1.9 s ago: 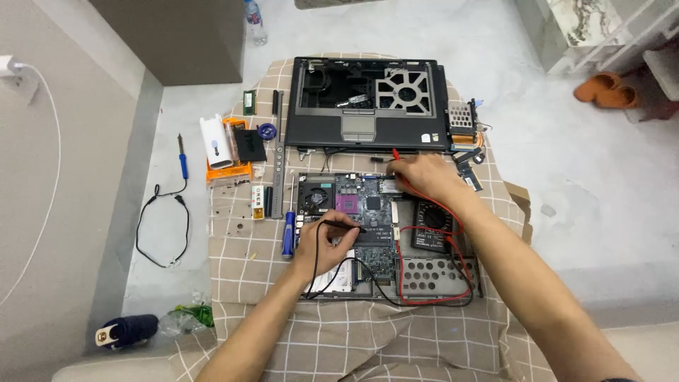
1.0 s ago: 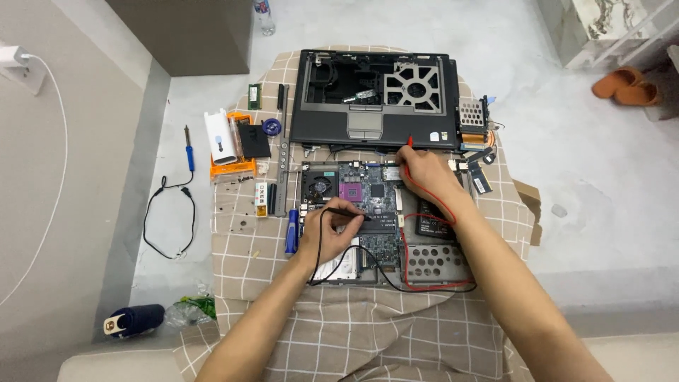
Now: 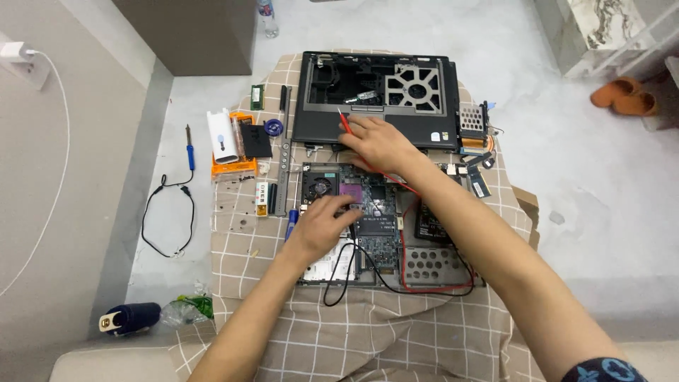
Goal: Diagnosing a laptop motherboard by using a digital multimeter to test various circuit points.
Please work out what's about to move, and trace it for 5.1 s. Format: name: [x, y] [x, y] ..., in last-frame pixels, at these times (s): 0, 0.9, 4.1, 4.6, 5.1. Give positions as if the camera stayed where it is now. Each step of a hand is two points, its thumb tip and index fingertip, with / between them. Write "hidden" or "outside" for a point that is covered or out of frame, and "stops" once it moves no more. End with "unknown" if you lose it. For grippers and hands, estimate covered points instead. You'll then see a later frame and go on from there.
red multimeter probe: [346, 124] [355, 156] [283, 158] [278, 165] [456, 152]
left hand: [351, 215]/[360, 214] [336, 222]/[354, 206] unknown
right hand: [353, 160]/[345, 141] [354, 181]/[342, 169] [269, 206]/[280, 185] [269, 207]/[278, 189] [483, 145]/[446, 144]

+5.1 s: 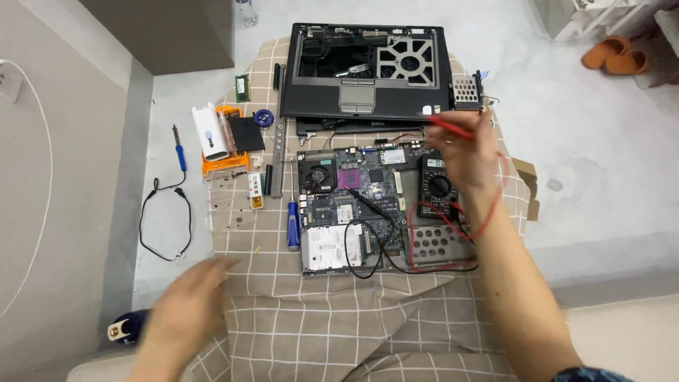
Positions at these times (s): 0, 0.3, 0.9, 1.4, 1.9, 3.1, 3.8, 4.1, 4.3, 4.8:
red multimeter probe: [450, 127] [458, 158] [416, 139] [390, 143] [376, 142] [376, 139] [385, 145] [384, 141] [386, 141] [402, 136]
black multimeter probe: [366, 203] [366, 203] [362, 193] [342, 159] [333, 162] [330, 162] [337, 164] [340, 163] [342, 163] [320, 171]
left hand: [248, 273]/[262, 246] [340, 232]/[359, 231] [363, 184]/[369, 185] [359, 148]/[359, 150] [350, 147]/[349, 154] [349, 147]/[349, 151] [359, 153]/[358, 158] [361, 154]/[361, 159] [361, 154]/[361, 160] [321, 152]/[348, 156]
right hand: [477, 117]/[439, 121] [450, 155]/[447, 145] [410, 139]/[400, 134] [388, 139]/[375, 136] [409, 127]/[403, 125] [406, 131]/[417, 132] [435, 120]/[416, 132] [421, 122]/[404, 123] [423, 121]/[387, 125] [433, 119]/[397, 139]

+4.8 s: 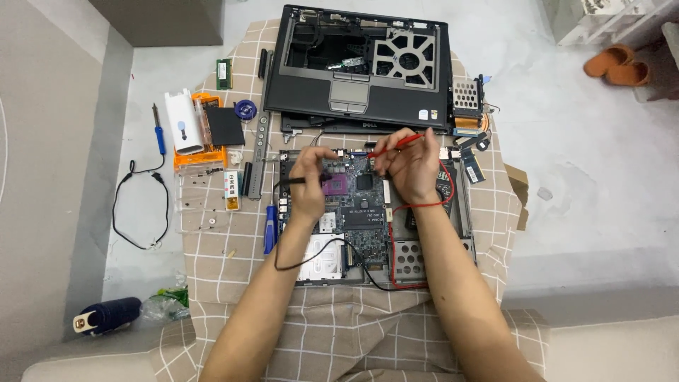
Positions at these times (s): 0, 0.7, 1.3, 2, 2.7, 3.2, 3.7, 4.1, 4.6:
red multimeter probe: [398, 144] [384, 152] [383, 150] [387, 152] [388, 153] [479, 147] [473, 147] [473, 142] [468, 147]
black multimeter probe: [304, 179] [323, 158] [334, 157] [331, 156] [331, 154] [396, 201] hidden hidden hidden
left hand: [307, 158]/[337, 162] [348, 161]/[342, 157] [351, 156]/[348, 160] [345, 156]/[349, 155] [346, 152]/[347, 156] [421, 193]/[418, 192] [442, 203]/[432, 212] stops
right hand: [433, 129]/[392, 147] [408, 130]/[379, 153] [409, 132]/[379, 154] [414, 136]/[384, 153] [415, 137]/[384, 153] [525, 142]/[490, 145] [512, 148]/[477, 146] [511, 147]/[476, 145] [507, 145]/[472, 145]

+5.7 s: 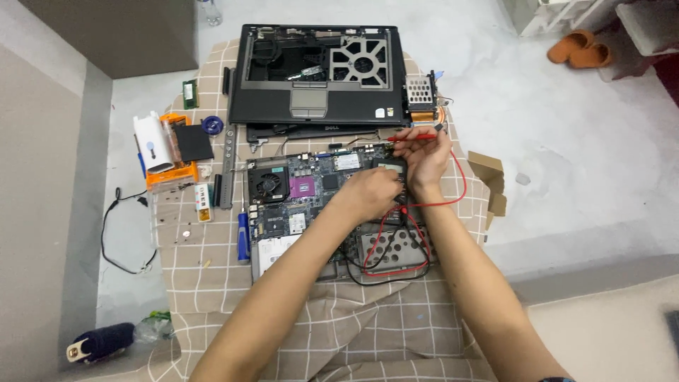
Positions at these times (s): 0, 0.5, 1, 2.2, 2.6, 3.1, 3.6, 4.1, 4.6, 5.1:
red multimeter probe: [414, 138] [413, 139] [424, 138] [339, 160] stops
left hand: [390, 202]/[390, 193] [390, 202]/[381, 192] [277, 134]/[303, 150] [296, 150]/[302, 159] [293, 149]/[301, 159] stops
right hand: [444, 131]/[412, 138] [446, 132]/[412, 139] [460, 135]/[427, 138] [366, 150]/[337, 161] stops

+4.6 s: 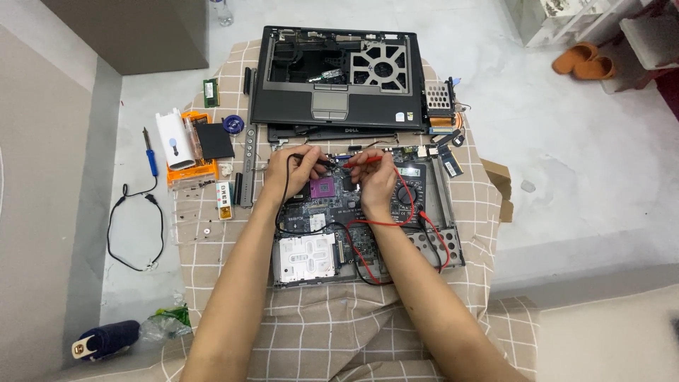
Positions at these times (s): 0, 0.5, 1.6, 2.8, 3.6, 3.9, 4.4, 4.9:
left hand: [318, 147]/[326, 158] [317, 146]/[325, 157] [317, 146]/[325, 157] [322, 155]/[326, 159] stops

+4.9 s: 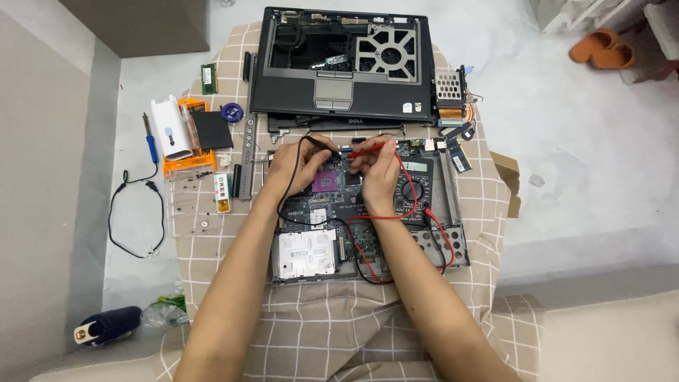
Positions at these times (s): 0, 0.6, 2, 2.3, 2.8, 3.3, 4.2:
red multimeter probe: [366, 150] [360, 150] [363, 157] [358, 159] stops
right hand: [397, 141]/[366, 148] [383, 141]/[370, 142] [383, 146]/[367, 151] [376, 144]/[361, 152] stops

